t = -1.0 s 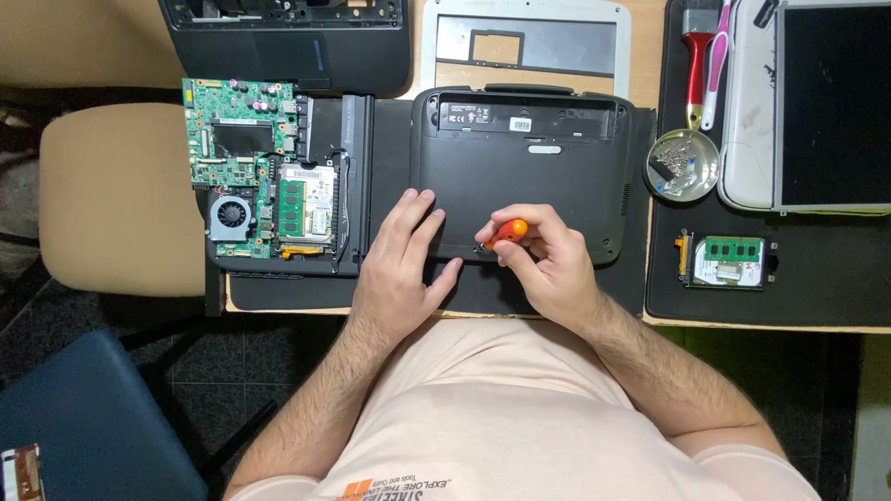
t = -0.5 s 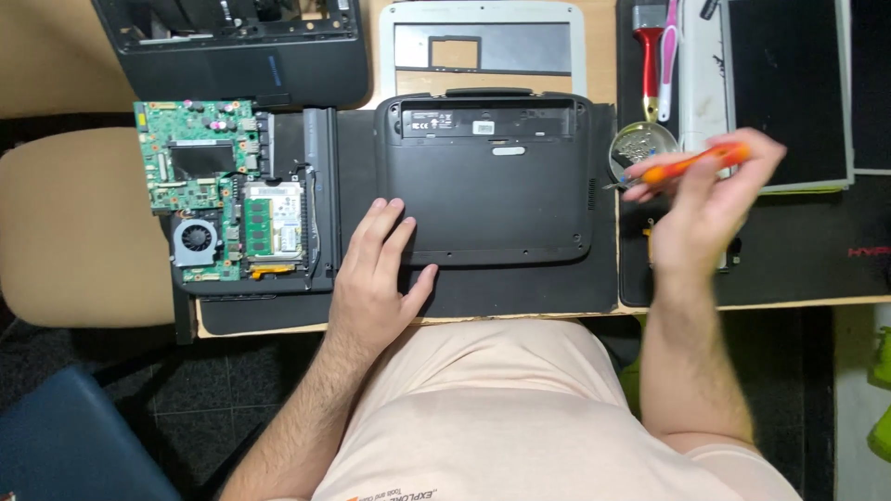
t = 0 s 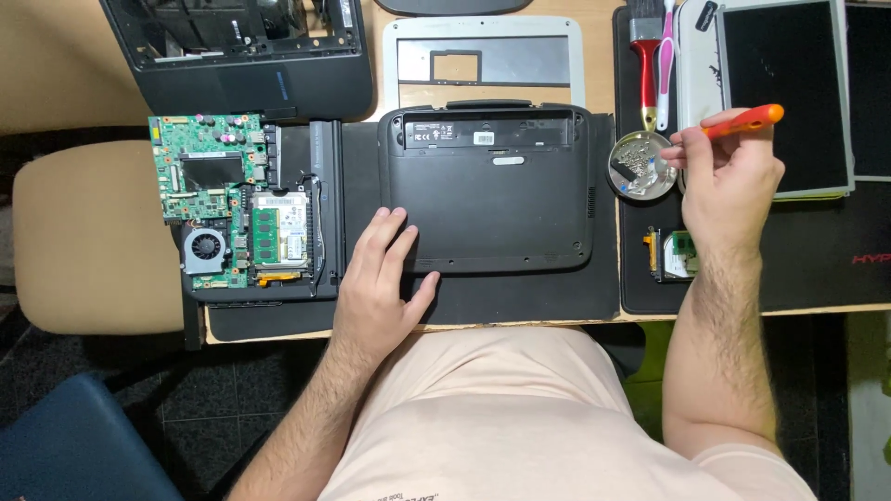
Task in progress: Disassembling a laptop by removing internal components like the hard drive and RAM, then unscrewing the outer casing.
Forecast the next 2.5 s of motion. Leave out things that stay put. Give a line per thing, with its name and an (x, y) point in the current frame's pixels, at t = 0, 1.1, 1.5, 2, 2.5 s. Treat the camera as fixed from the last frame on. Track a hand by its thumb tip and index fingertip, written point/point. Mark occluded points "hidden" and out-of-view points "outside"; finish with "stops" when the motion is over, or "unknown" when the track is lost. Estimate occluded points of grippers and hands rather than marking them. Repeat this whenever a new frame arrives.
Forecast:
orange-handled screwdriver: (734, 124) (633, 268) (626, 270) (645, 261) (630, 256)
left hand: (432, 267)/(414, 229) (439, 271)/(409, 221) (427, 271)/(396, 217) (388, 273)/(367, 207) (435, 233)/(391, 177)
right hand: (694, 126)/(703, 124) (606, 236)/(593, 234) (603, 238)/(592, 234) (625, 234)/(619, 231) (578, 235)/(616, 243)

